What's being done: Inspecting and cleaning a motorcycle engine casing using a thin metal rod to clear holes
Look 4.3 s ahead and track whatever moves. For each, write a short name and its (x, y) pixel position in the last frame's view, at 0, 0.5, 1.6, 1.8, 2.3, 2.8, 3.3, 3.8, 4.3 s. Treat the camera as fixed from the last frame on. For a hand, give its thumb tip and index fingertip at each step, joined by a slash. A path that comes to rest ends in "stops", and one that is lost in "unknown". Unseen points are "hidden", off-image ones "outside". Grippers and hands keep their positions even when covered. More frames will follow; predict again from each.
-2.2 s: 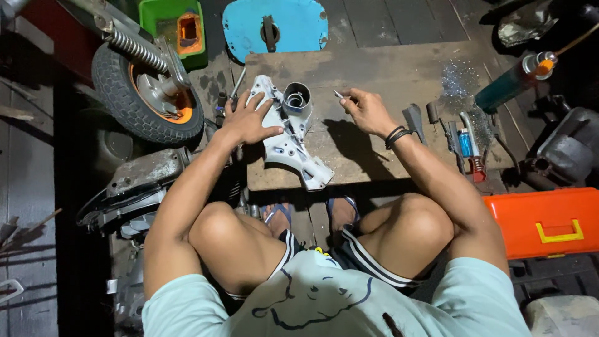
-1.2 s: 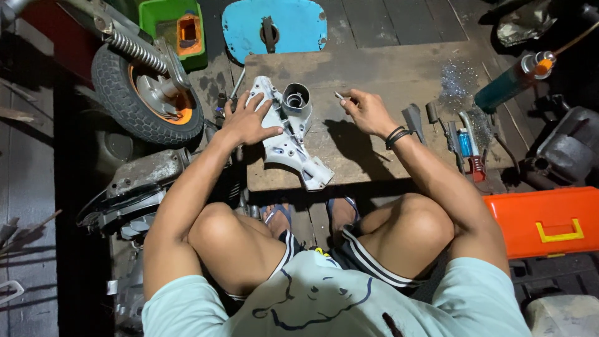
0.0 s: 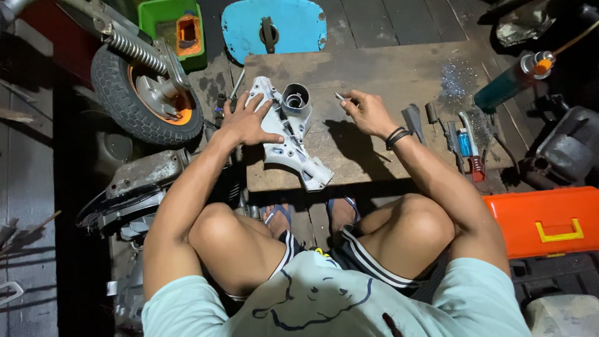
left hand: (285, 140)/(269, 103) (282, 149)/(271, 104) (283, 147)/(272, 106) (282, 138)/(269, 105) (276, 129)/(261, 99) (277, 128)/(260, 99) (291, 148)/(277, 110) (282, 134)/(277, 108) (281, 135)/(276, 114)

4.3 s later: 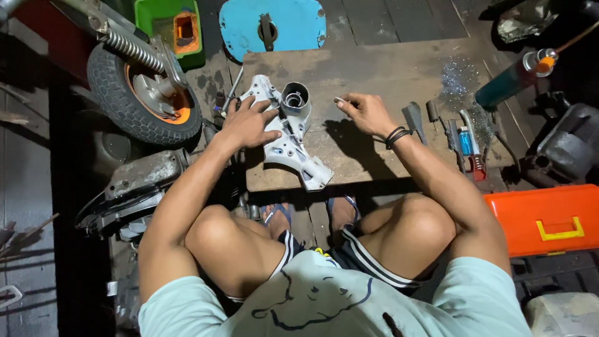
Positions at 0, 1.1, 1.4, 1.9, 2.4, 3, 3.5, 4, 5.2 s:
white metal motorcycle casing: (289, 133) (289, 133) (289, 133) (289, 133) (289, 133) (289, 133) (289, 133) (298, 130) (300, 83)
thin metal rod: (340, 101) (342, 101) (343, 101) (343, 98) (348, 99) (350, 97) (350, 97) (368, 79) (359, 104)
left hand: (280, 134)/(276, 113) (282, 137)/(273, 115) (274, 112)/(270, 108) (262, 116)/(268, 77) (244, 126)/(257, 106) (250, 117)/(261, 105) (262, 113)/(267, 108) (272, 114)/(273, 113) (285, 99)/(287, 97)
right hand: (338, 104)/(338, 101) (341, 103)/(342, 103) (341, 104)/(340, 102) (342, 106)/(340, 103) (344, 107)/(342, 105) (345, 106)/(346, 105) (346, 106)/(354, 112) (362, 87)/(370, 96) (328, 101)/(327, 91)

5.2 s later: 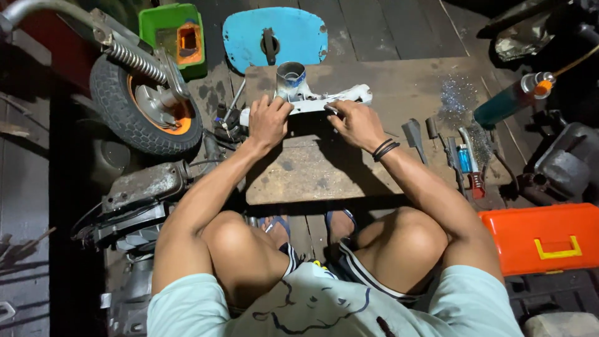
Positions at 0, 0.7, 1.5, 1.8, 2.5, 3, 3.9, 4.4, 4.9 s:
white metal motorcycle casing: (301, 99) (301, 108) (305, 120) (304, 117) (307, 122) stops
thin metal rod: (360, 122) (360, 128) (364, 135) (363, 135) (368, 140) (370, 142) (366, 140) (362, 135) (357, 132)
left hand: (287, 115)/(288, 112) (286, 133)/(287, 122) (291, 156)/(307, 136) (292, 146)/(306, 132) (293, 151)/(308, 138) (297, 159)/(309, 140) (302, 158)/(308, 143) (302, 156)/(300, 145) (284, 152)/(271, 102)
right hand: (330, 119)/(328, 108) (329, 130)/(336, 123) (330, 147)/(334, 138) (334, 143)/(338, 136) (334, 148)/(339, 146) (335, 150)/(337, 147) (329, 143)/(323, 126) (320, 145)/(316, 125) (319, 145)/(318, 128)

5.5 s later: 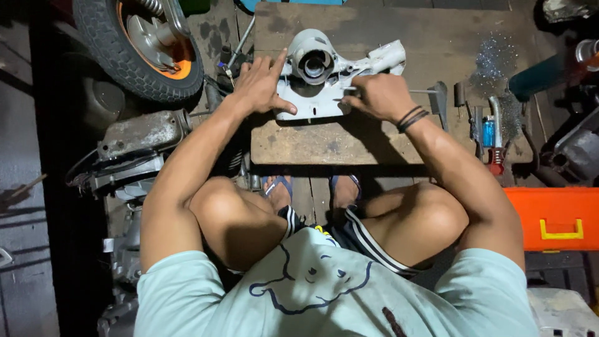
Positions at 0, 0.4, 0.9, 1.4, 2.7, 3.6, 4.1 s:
thin metal rod: (390, 90) (420, 79) (422, 62) (370, 83) (374, 35) (385, 41) (368, 29)
left hand: (297, 113)/(286, 50) (296, 120)/(286, 52) (293, 110)/(276, 71) (296, 100)/(274, 71) (295, 93)/(272, 69) stops
right hand: (344, 100)/(358, 90) (389, 64)/(397, 62) (412, 48)/(404, 23) (404, 48)/(411, 39) (345, 61)/(350, 71) (351, 62)/(360, 78) (342, 59)/(350, 65)

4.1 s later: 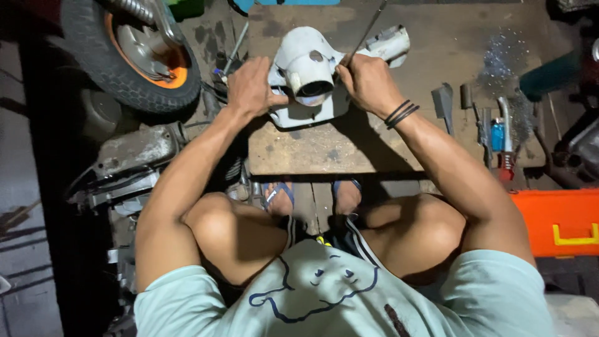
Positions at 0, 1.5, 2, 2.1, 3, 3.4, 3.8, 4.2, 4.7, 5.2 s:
thin metal rod: (366, 34) (374, 46) (372, 46) (369, 47) (373, 44) (370, 47) (359, 57) (375, 49) (367, 45) (361, 44)
right hand: (338, 67)/(347, 72) (337, 76)/(343, 82) (338, 75)/(353, 85) (336, 76)/(343, 83) (344, 76)/(348, 80) (343, 75)/(352, 85) (336, 84)/(341, 83) (341, 71)/(352, 85) (339, 72)/(348, 80) (338, 72)/(345, 73)

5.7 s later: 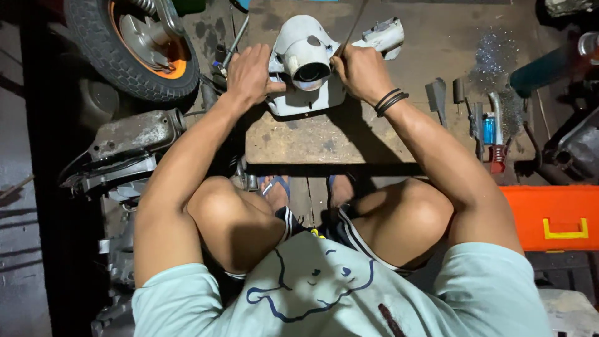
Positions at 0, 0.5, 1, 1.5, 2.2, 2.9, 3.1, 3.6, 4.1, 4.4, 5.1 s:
white metal motorcycle casing: (318, 61) (318, 62) (319, 62) (318, 62) (318, 69) (319, 73) (319, 73) (319, 70) (318, 67) (318, 69) (318, 64)
thin metal rod: (353, 30) (353, 28) (362, 27) (376, 38) (379, 103) (375, 117) (373, 113) (369, 103) (373, 96) (367, 90) (368, 97)
right hand: (334, 57)/(346, 62) (334, 58)/(344, 62) (335, 60)/(343, 65) (332, 62)/(337, 67) (348, 91)/(351, 86) (345, 94)/(348, 89) (344, 91)/(347, 89) (344, 83)/(349, 86) (340, 79)/(349, 83) (339, 74)/(347, 79) (344, 79)/(354, 84)

